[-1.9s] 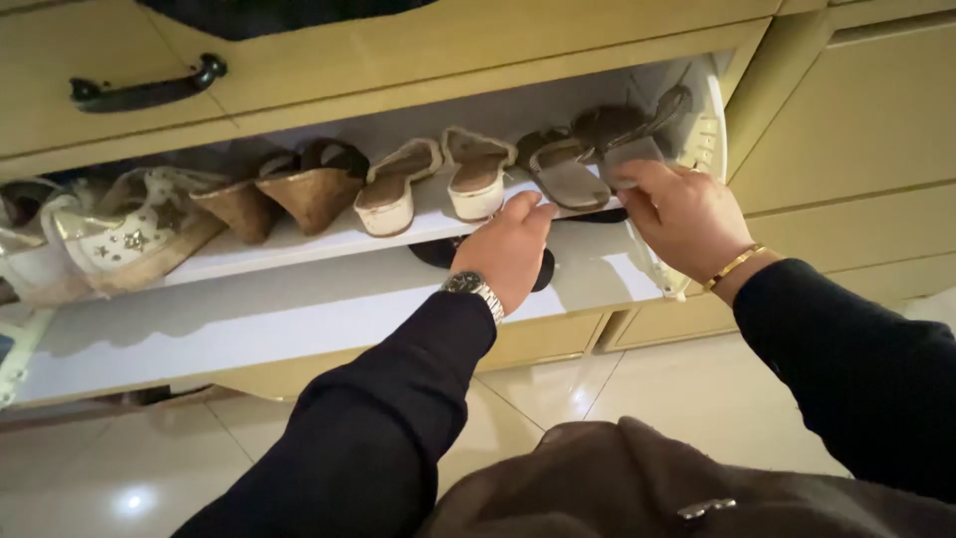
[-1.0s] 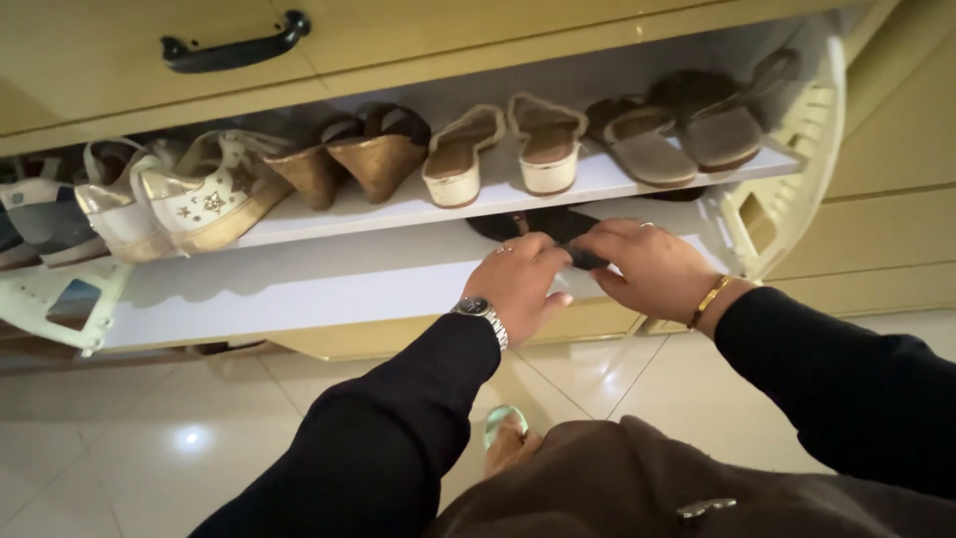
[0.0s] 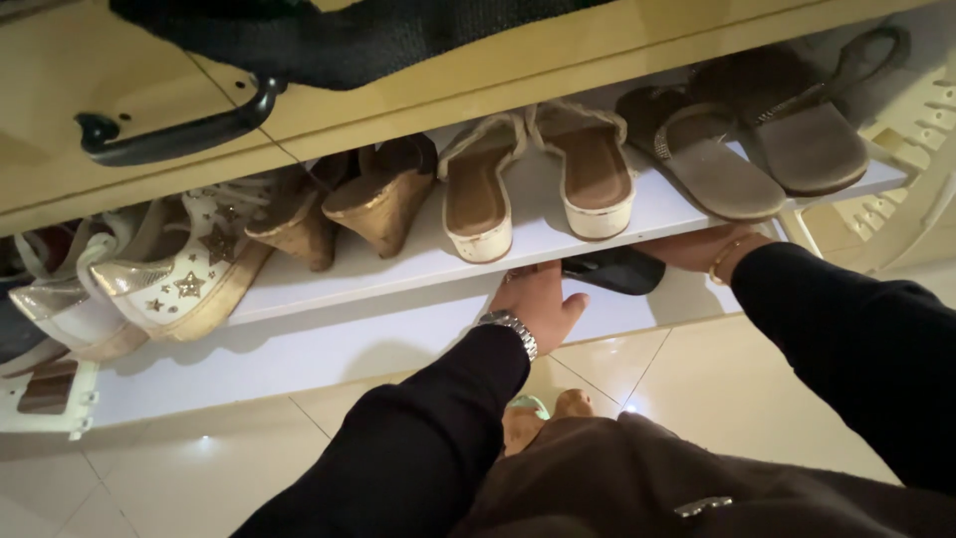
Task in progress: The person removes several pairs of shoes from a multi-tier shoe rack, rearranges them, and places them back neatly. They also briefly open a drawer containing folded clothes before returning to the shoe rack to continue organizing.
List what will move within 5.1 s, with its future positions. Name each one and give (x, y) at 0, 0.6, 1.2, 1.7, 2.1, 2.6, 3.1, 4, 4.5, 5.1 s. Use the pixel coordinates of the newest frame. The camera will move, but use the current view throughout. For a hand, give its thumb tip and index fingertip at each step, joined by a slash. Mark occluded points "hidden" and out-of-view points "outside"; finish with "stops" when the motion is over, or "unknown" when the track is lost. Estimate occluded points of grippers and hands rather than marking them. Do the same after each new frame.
black beaded flip-flop: (590, 267) (579, 262) (526, 288) (473, 344) (497, 366) (494, 416) (417, 470) (174, 523) (168, 461) (146, 415)
black beaded flip-flop: hidden hidden (627, 269) (565, 344) (587, 405) (602, 477) outside outside outside (14, 484)
left hand: (583, 301)/(553, 255) (566, 291)/(558, 249) (512, 294)/(495, 284) (457, 339)/(415, 304) (522, 361)/(500, 348) (518, 404)/(504, 402) (428, 453)/(430, 447) (212, 500)/(225, 486) (193, 463)/(190, 433) (151, 419)/(140, 404)
right hand: (635, 251)/(644, 221) (653, 229)/(667, 214) (607, 280)/(636, 235) (587, 319)/(597, 292) (609, 345)/(615, 318) (614, 375)/(609, 356) (540, 412)/(535, 401) (308, 461)/(325, 439) (287, 410)/(300, 399) (233, 388)/(252, 374)

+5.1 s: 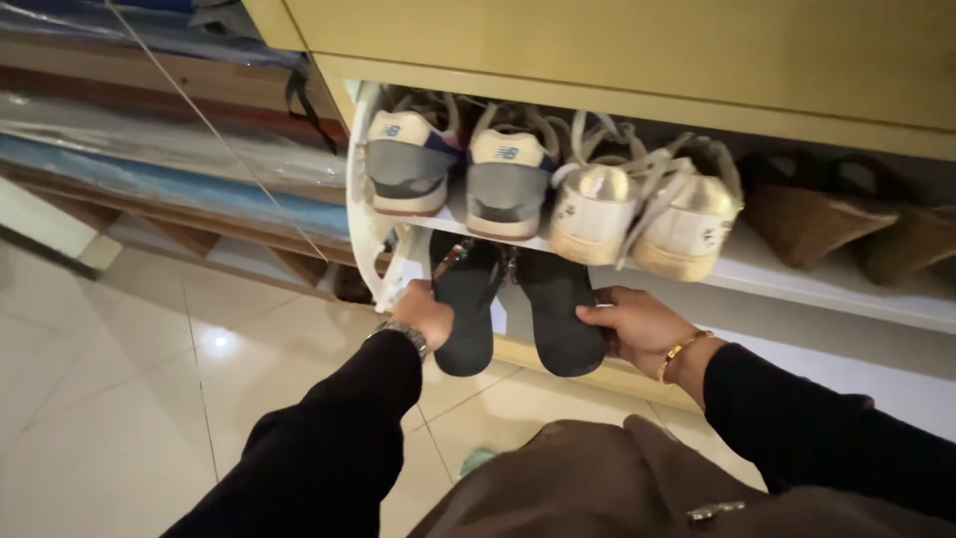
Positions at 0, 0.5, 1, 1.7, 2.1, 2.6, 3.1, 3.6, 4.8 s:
black beaded flip-flop: (463, 299) (471, 287) (463, 268) (476, 256) stops
black beaded flip-flop: (560, 305) (564, 290) (559, 287) (566, 281) (557, 282) stops
left hand: (440, 305)/(425, 289) (457, 284)/(442, 266) (478, 309)/(433, 229) (489, 308)/(453, 226) (489, 306)/(461, 241) (487, 307)/(468, 248) (481, 305)/(471, 247) (488, 301)/(488, 263) (471, 305)/(489, 264)
right hand: (583, 308)/(576, 303) (581, 287)/(580, 283) (575, 287)/(579, 279) (585, 297)/(585, 279) (579, 299)/(580, 282) (582, 304)/(578, 289) (582, 301)/(582, 286) (578, 289)/(600, 247) (558, 345)/(573, 254)

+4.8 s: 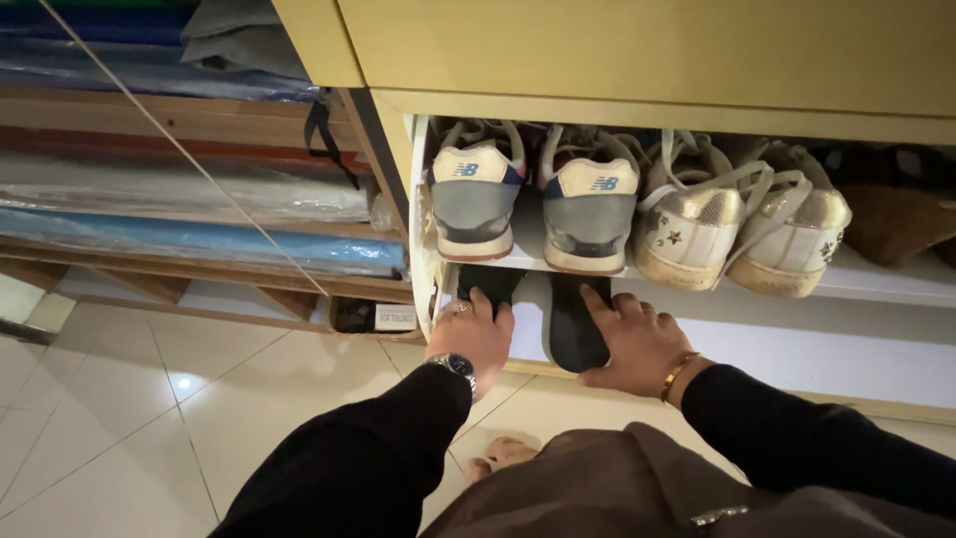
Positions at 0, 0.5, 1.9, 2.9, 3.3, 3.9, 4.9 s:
black beaded flip-flop: (577, 315) (577, 312) (579, 286) (588, 309) (600, 309) (604, 310) (598, 304)
left hand: (486, 346)/(499, 300) (489, 344)/(500, 296) (601, 371)/(619, 346) (507, 342)/(524, 322) (511, 335)/(528, 300) (505, 340)/(525, 299) (504, 343)/(521, 304)
right hand: (585, 383)/(589, 284) (588, 377)/(589, 288) (586, 300)/(578, 302) (584, 352)/(575, 317) (600, 372)/(577, 324) (599, 372)/(577, 320) (620, 376)/(619, 376)

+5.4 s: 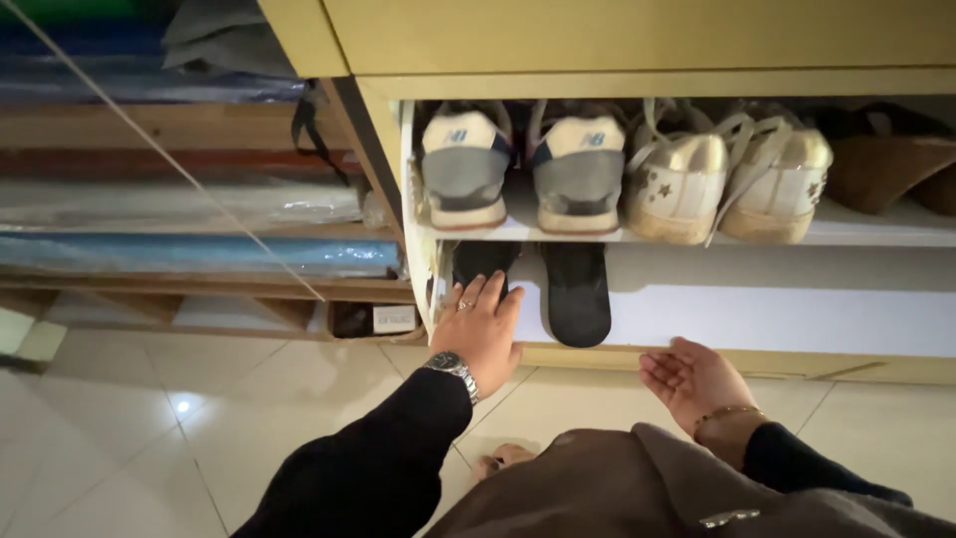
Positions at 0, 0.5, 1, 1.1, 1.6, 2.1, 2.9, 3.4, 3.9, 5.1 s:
black beaded flip-flop: (481, 269) (461, 265) stops
pair of white sneakers with gold stars: (724, 176) (724, 176) (724, 176) (724, 176) (724, 176) (724, 176) (726, 180) (828, 226) (889, 324) (750, 351)
white tilt-out shoe rack: (874, 254) (866, 221) (860, 231) (854, 237) (842, 279) (844, 263) stops
left hand: (515, 343)/(515, 287) (524, 352)/(532, 308) (514, 356)/(521, 308) (508, 358)/(516, 310) (496, 345)/(512, 316) (520, 352)/(521, 301) (617, 247)/(579, 174) (619, 249)/(567, 225) (584, 299)/(586, 292) (557, 316)/(565, 321)
right hand: (680, 341)/(665, 349) (686, 334)/(670, 347) (677, 343)/(660, 355) (669, 346)/(652, 357) (653, 355)/(639, 363) (691, 341)/(694, 372) (632, 188)/(652, 130) (713, 232)/(708, 164) (870, 341)/(824, 256) (772, 384)/(747, 321)

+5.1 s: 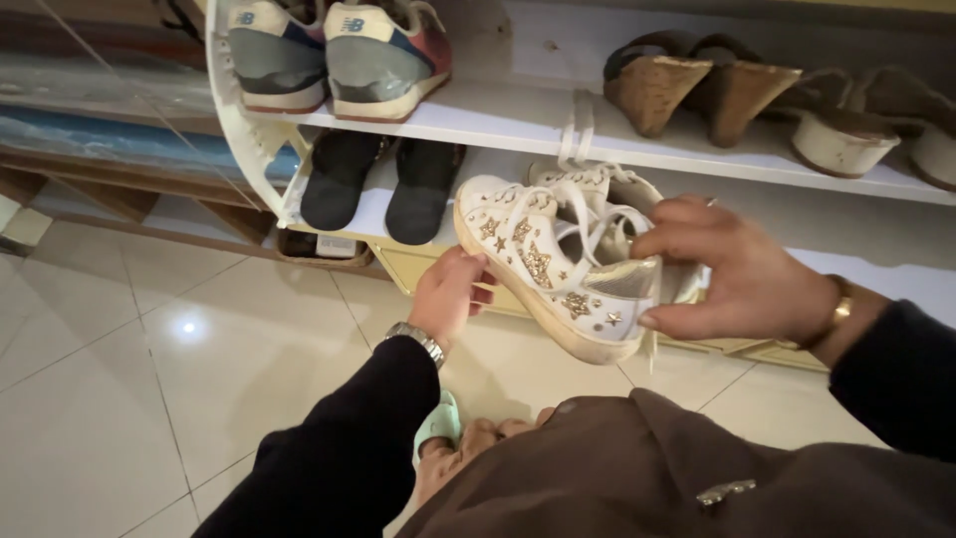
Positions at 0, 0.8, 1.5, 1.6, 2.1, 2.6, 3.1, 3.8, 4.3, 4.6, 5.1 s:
pair of white sneakers with gold stars: (571, 254) (583, 209) (623, 194) (636, 200) (733, 230) (816, 223) (830, 227) (856, 221) (900, 250) stops
left hand: (478, 257)/(490, 265) (583, 254)/(532, 190) (567, 219)/(537, 164) (582, 226)/(562, 207) (653, 216)/(648, 210) (753, 218)/(715, 214) (773, 199)/(747, 191) (791, 179)/(767, 175) (751, 198)/(737, 217) (697, 201)/(679, 216) (465, 126)/(425, 109)
right hand: (652, 322)/(638, 259) (684, 231)/(674, 209) (697, 209)/(735, 195) (709, 209)/(751, 198) (818, 243)/(849, 228) (935, 226)/(938, 212) (936, 226)/(931, 220) outside (895, 252)/(883, 194) (781, 267)/(733, 222) (588, 181)/(557, 137)

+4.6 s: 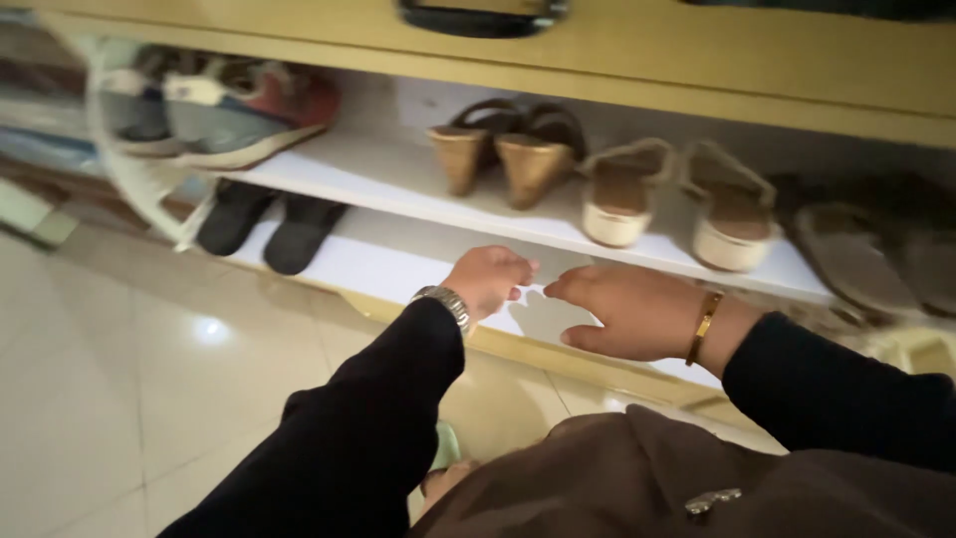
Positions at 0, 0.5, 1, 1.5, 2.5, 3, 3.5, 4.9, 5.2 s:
pink and gray New Balance sneaker: (137, 105) (137, 105) (242, 133) (269, 153) (218, 263) (268, 322) (362, 375) (500, 303) (513, 299)
pink and gray New Balance sneaker: (246, 114) (246, 114) (274, 160) (321, 174) (283, 208) (304, 246) (413, 329) (605, 278) (622, 281)
left hand: (535, 264)/(528, 276) (250, 202)/(211, 186) (225, 174)/(135, 114) (238, 180)/(193, 134) (261, 290)/(258, 264) (311, 352)/(303, 337) (429, 444)/(433, 435) (560, 350)/(593, 332) (580, 342)/(621, 318)
right hand: (573, 339)/(545, 290) (334, 261)/(317, 217) (261, 200)/(256, 117) (282, 201)/(305, 131) (329, 270)/(328, 235) (380, 328)/(377, 294) (492, 399)/(495, 369) (638, 299)/(633, 285) (631, 298)/(636, 283)

